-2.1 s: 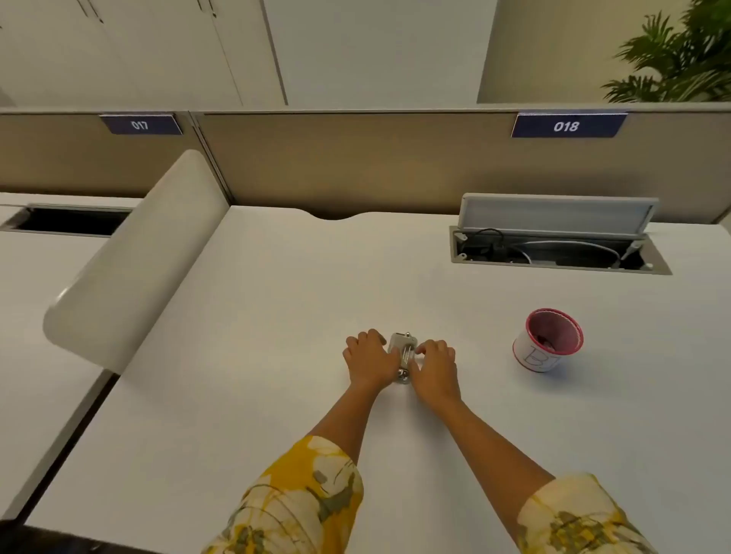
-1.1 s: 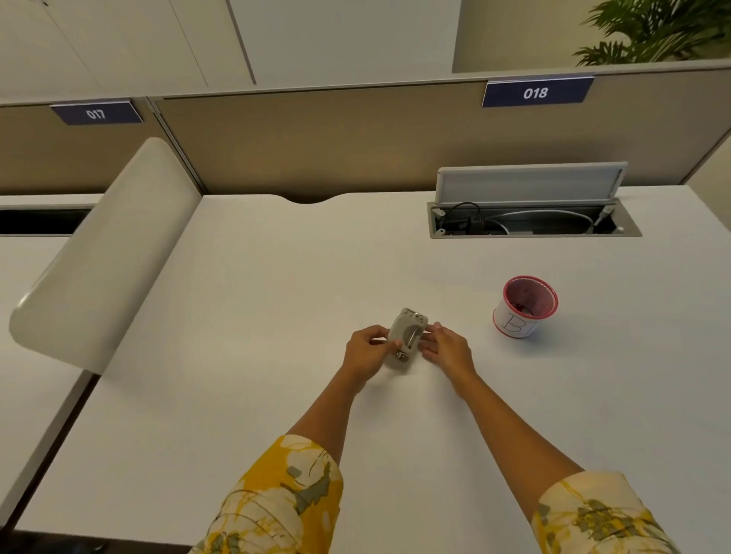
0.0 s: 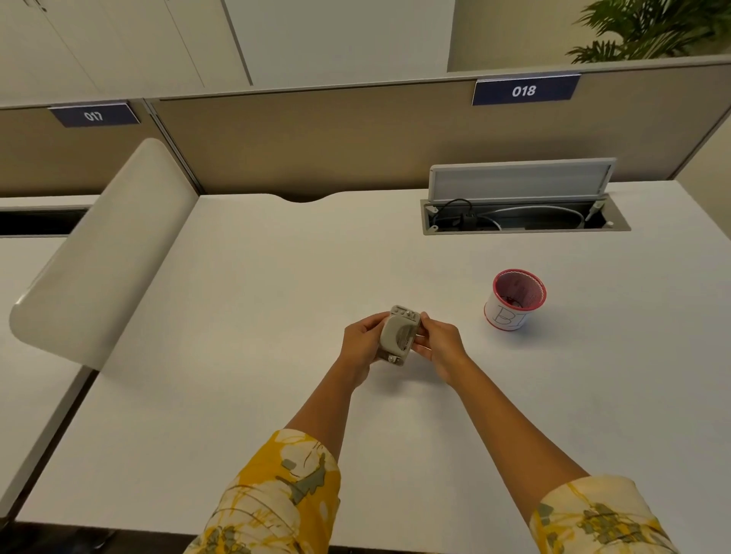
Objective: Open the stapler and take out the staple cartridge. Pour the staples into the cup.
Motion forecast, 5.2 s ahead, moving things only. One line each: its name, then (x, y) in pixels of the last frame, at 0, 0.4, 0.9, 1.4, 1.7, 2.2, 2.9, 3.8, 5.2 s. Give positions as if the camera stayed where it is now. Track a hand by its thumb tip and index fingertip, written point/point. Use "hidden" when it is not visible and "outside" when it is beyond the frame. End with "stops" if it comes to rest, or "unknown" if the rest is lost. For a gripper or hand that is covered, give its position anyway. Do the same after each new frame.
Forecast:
grey stapler (hole punch) body: (399, 335) (400, 328) (403, 318) (400, 328) (398, 329) (402, 322) (397, 318) (395, 305) (439, 330)
clear plastic cartridge tray: hidden hidden hidden hidden hidden hidden hidden (410, 327) (397, 314)
left hand: (391, 321)/(397, 316) (388, 317)/(393, 314) (387, 323)/(398, 320) (382, 309)/(400, 318) (382, 308)/(400, 316) (386, 314)/(405, 317) (383, 315)/(401, 316) (398, 314)/(410, 311) (384, 320)/(394, 318)
right hand: (423, 316)/(410, 321) (410, 308)/(414, 320) (384, 334)/(413, 308) (387, 352)/(403, 304) (386, 351)/(402, 303) (391, 332)/(414, 290) (391, 316)/(416, 280) (406, 299)/(421, 277) (458, 330)/(452, 333)

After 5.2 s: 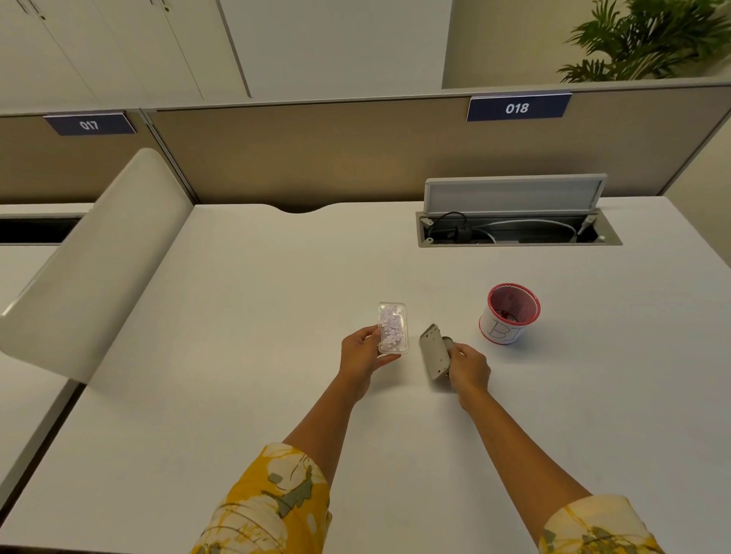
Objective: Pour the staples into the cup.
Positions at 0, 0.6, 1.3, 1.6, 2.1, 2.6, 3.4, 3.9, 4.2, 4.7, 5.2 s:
grey stapler (hole punch) body: (435, 352) (481, 330) stops
clear plastic cartridge tray: (392, 328) (410, 318) (454, 297) (506, 293) (535, 306) (518, 306) (514, 299) (513, 309) (510, 304) (525, 280) (419, 304)
left hand: (379, 334)/(389, 332) (399, 325)/(403, 323) (451, 308)/(447, 305) (473, 312)/(471, 304) (500, 343)/(502, 307) (489, 346)/(505, 308) (482, 346)/(504, 311) (483, 346)/(504, 311) (487, 350)/(504, 311) (501, 316)/(476, 283) (421, 299)/(427, 297)
right hand: (453, 344)/(447, 346) (469, 345)/(465, 340) (482, 312)/(479, 308) (542, 305)/(539, 304) (563, 292)/(566, 296) (533, 287)/(536, 283) (529, 303)/(534, 295) (522, 311)/(527, 303) (523, 310)/(530, 301) (558, 283)/(566, 278) (450, 314)/(451, 311)

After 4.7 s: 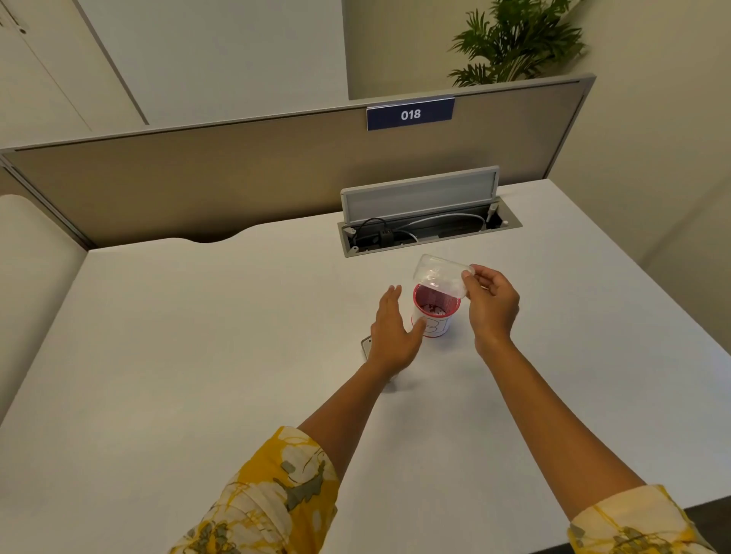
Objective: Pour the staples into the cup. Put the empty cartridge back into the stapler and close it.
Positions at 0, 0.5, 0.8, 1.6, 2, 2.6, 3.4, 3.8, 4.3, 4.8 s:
grey stapler (hole punch) body: (368, 348) (368, 348) (368, 348) (362, 368) (360, 353) (323, 360) (331, 354) (339, 348) (343, 346) (345, 346)
clear plastic cartridge tray: (441, 275) (349, 316) (337, 344) (349, 362) (332, 360) (349, 363) hidden hidden hidden hidden
left hand: (426, 313)/(400, 286) (350, 311)/(356, 308) (341, 340)/(351, 336) (349, 355)/(364, 355) (336, 349)/(345, 346) (330, 338)/(360, 333) (340, 334)/(368, 324) (347, 335)/(374, 325) (350, 335)/(378, 326) (358, 326)/(382, 321)
right hand: (469, 274)/(476, 267) (380, 321)/(380, 318) (410, 345)/(408, 342) (384, 357)/(386, 361) (385, 345)/(388, 337) (352, 327)/(360, 320) (358, 326)/(371, 317) (363, 322)/(376, 314) (367, 316)/(379, 309) (371, 316)/(381, 310)

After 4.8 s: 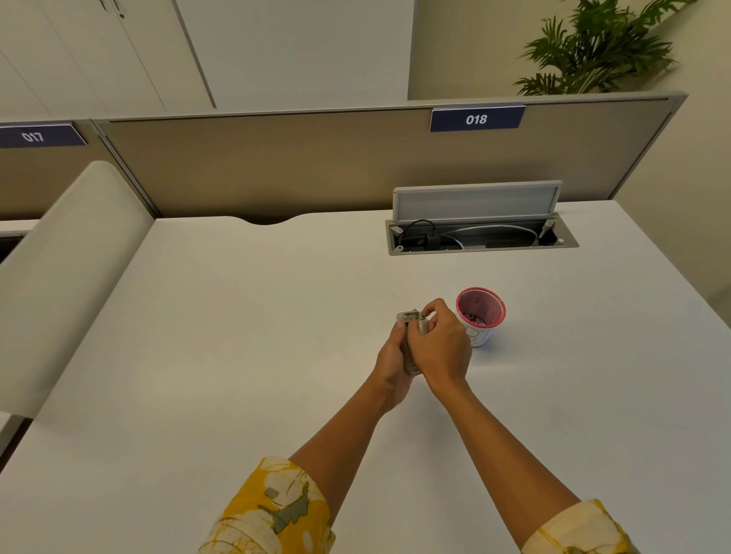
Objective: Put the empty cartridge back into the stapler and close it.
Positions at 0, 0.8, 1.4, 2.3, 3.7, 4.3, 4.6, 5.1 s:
grey stapler (hole punch) body: (410, 336) (419, 331) (404, 325) (391, 323) (386, 322) (355, 307) (341, 296) (343, 270)
left hand: (399, 323)/(422, 322) (422, 336)/(424, 316) (401, 320)/(402, 305) (390, 324)/(380, 306) (387, 331)/(376, 304) (355, 316)/(336, 297) (328, 306)/(321, 292) (336, 294)/(325, 267)
right hand: (413, 316)/(424, 311) (418, 321)/(428, 314) (434, 320)/(430, 318) (417, 339)/(406, 331) (400, 346)/(402, 328) (371, 316)/(382, 295) (357, 302)/(364, 285) (356, 283)/(366, 263)

